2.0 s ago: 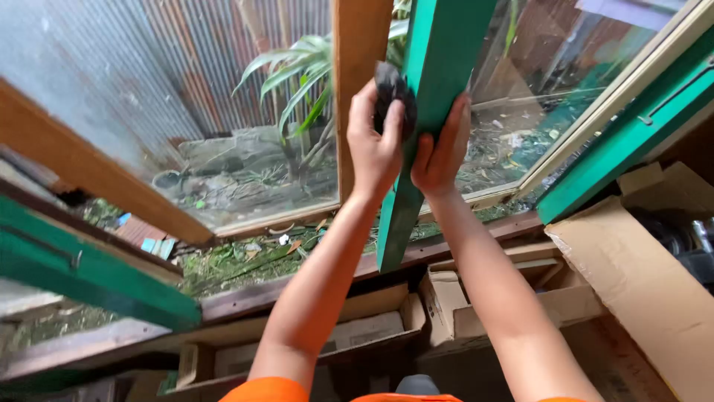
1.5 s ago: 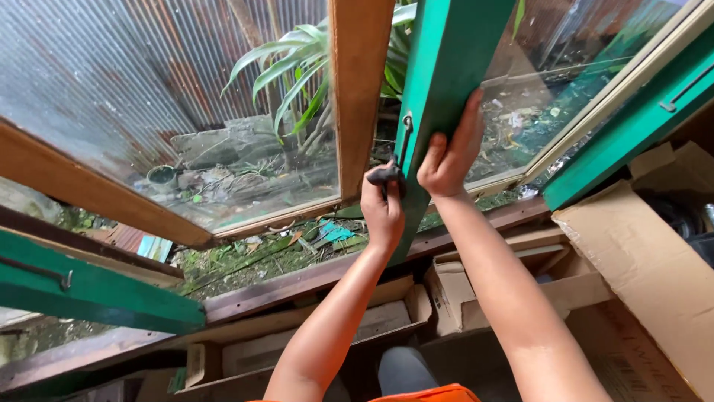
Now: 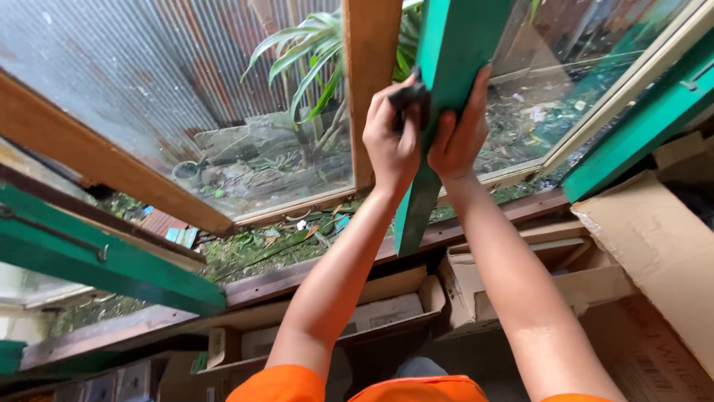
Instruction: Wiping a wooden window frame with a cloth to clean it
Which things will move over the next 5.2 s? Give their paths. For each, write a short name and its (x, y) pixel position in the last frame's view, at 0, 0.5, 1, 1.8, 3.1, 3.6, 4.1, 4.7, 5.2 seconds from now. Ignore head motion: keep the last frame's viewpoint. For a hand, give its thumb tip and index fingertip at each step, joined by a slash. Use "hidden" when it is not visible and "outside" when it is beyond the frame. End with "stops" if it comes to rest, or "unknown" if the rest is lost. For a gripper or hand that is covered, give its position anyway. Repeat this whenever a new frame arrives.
black cloth: (411, 100) (402, 165) (393, 103) (371, 158) (372, 149) (391, 154) (384, 199) (526, 151) (479, 136)
left hand: (409, 102)/(413, 79) (404, 157)/(401, 150) (392, 101)/(390, 83) (367, 149)/(368, 146) (366, 148)/(369, 141) (393, 161)/(397, 152) (376, 198)/(374, 193) (441, 127)/(408, 103) (440, 134)/(415, 110)
right hand: (450, 114)/(485, 75) (444, 121)/(482, 73) (447, 120)/(483, 73) (450, 120)/(482, 78) (445, 124)/(483, 77) (443, 123)/(478, 77) (423, 190)/(436, 169) (544, 136)/(557, 114) (464, 143)/(476, 124)

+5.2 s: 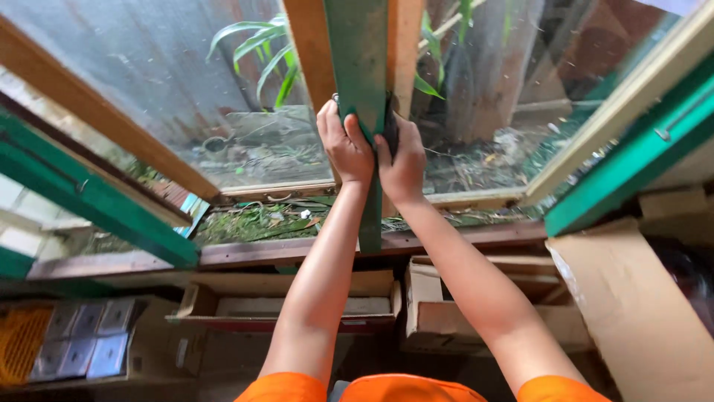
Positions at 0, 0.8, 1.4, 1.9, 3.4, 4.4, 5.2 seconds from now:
black cloth: (390, 128) (409, 166) (431, 137) (392, 143) (397, 146) (418, 214) (388, 146)
metal window hook latch: hidden (395, 113) (397, 131) (399, 111) (393, 112) (397, 108) hidden
left hand: (352, 120)/(340, 97) (398, 135)/(398, 133) (395, 169)/(401, 194) (404, 180)/(414, 208) (429, 220)/(403, 192) (404, 125)/(414, 144) (396, 212)/(397, 196)
right hand: (375, 133)/(388, 117) (411, 150)/(404, 154) (439, 109)/(435, 103) (386, 149)/(388, 153) (394, 148)/(404, 150) (426, 195)/(419, 209) (374, 132)/(392, 139)

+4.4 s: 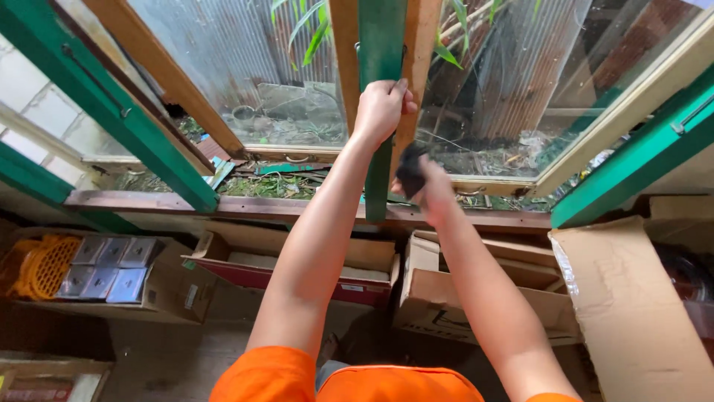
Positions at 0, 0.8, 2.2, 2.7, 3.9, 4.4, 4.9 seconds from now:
black cloth: (411, 170) (391, 104) (408, 147) (327, 85) (335, 130) (400, 130) (389, 113)
metal window hook latch: hidden (354, 75) (335, 82) (335, 54) (349, 66) stops
left hand: (407, 82)/(415, 102) (387, 157)/(391, 144) (321, 119)/(324, 134) (302, 114)/(308, 133) (344, 75)/(356, 90) (337, 84)/(345, 100) (350, 90)/(349, 99)
right hand: (420, 152)/(413, 166) (379, 88)/(397, 98) (426, 141)/(426, 138) (342, 51)/(331, 65) (346, 115)/(345, 108) (412, 114)/(426, 122) (384, 106)/(394, 95)

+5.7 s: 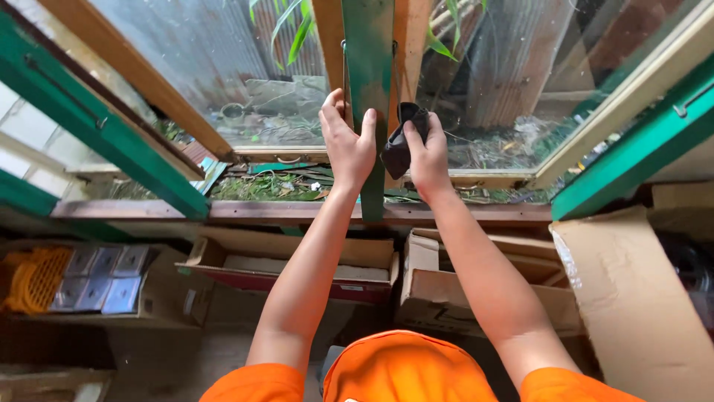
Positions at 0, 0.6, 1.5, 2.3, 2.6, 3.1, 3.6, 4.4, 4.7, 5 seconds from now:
black cloth: (403, 141) (440, 135) (426, 104) (414, 105) (386, 90) (394, 116) (405, 123) (419, 161) (332, 106) (336, 115)
metal window hook latch: (344, 69) (344, 69) (344, 69) (344, 69) (344, 69) (344, 69) (344, 69) (339, 88) (325, 73) (326, 83)
metal window hook latch: (396, 78) (391, 69) (396, 86) (389, 86) (391, 58) (394, 74) (399, 87) hidden hidden hidden
left hand: (370, 113)/(338, 92) (388, 101)/(397, 104) (392, 129)/(401, 152) (386, 132)/(394, 156) (386, 133)/(394, 162) (385, 143)/(395, 162) (354, 194)/(353, 170) (341, 128)/(341, 139) (327, 134)/(333, 154) (331, 143)/(329, 162)
right hand: (411, 122)/(407, 125) (462, 114)/(474, 113) (408, 94)/(414, 87) (413, 87)/(405, 90) (370, 99)/(397, 96) (377, 116)/(386, 126) (397, 119)/(399, 132) (417, 150)/(417, 157) (329, 85)/(322, 102) (322, 103)/(328, 113)

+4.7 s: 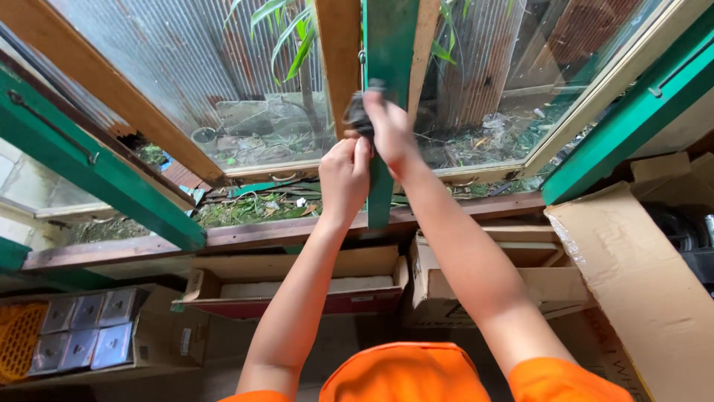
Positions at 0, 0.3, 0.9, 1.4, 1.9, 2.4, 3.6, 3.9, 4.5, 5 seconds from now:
black cloth: (363, 112) (359, 121) (372, 133) (404, 163) (595, 168) (665, 167) (699, 53) (695, 60) (671, 95) (708, 107)
metal window hook latch: (683, 67) (683, 67) (683, 67) (683, 67) (683, 67) (683, 67) outside outside (701, 51) (696, 41)
left hand: (362, 140)/(367, 160) (365, 148)/(362, 168) (353, 158)/(354, 151) (387, 125)/(375, 105) (450, 128)/(426, 112) (676, 87)/(657, 58) (699, 78)/(673, 96) (695, 91)/(667, 105) (705, 97)/(693, 82) (704, 54)/(713, 60)
right hand: (361, 90)/(350, 109) (348, 111)/(350, 121) (377, 122)/(370, 138) (395, 146)/(389, 162) (620, 151)/(599, 154) (686, 162)/(682, 160) outside/(700, 20) outside/(699, 47) (706, 67)/(677, 79) outside

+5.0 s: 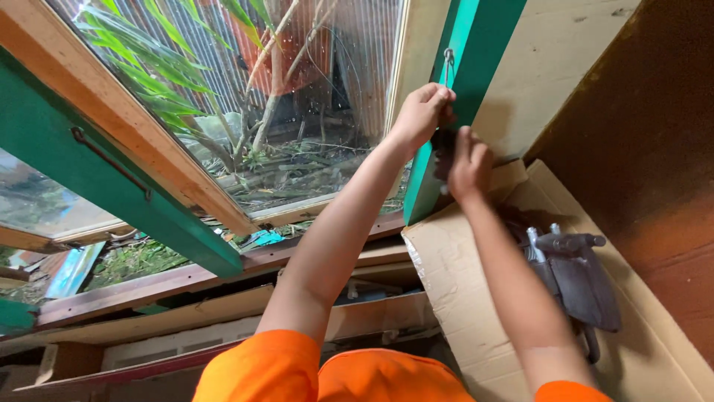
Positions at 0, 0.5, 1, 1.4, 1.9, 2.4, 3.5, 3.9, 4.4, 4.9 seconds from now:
black cloth: (445, 151) (480, 74) (443, 68) (436, 112) (460, 131) outside (461, 146) (433, 193) (402, 217) (313, 217)
metal window hook latch: (447, 76) (432, 98) (439, 95) (443, 83) (438, 90) (435, 98) (434, 106) (447, 107) stops
left hand: (448, 91)/(458, 97) (430, 106)/(436, 117) (433, 112)/(442, 117) (430, 128)/(439, 128) (423, 133)/(412, 154) (423, 141)/(410, 162) (430, 141)/(425, 133) (421, 174)/(413, 142) (274, 242)/(282, 235) (122, 239)/(98, 235)
right hand: (463, 130)/(454, 141) (438, 50)/(437, 58) (467, 77)/(441, 62) (438, 142)/(430, 124) (476, 129)/(464, 108) (510, 39)/outside (420, 172)/(458, 143) (417, 190)/(447, 180) (406, 212)/(416, 211) (317, 219)/(325, 214)

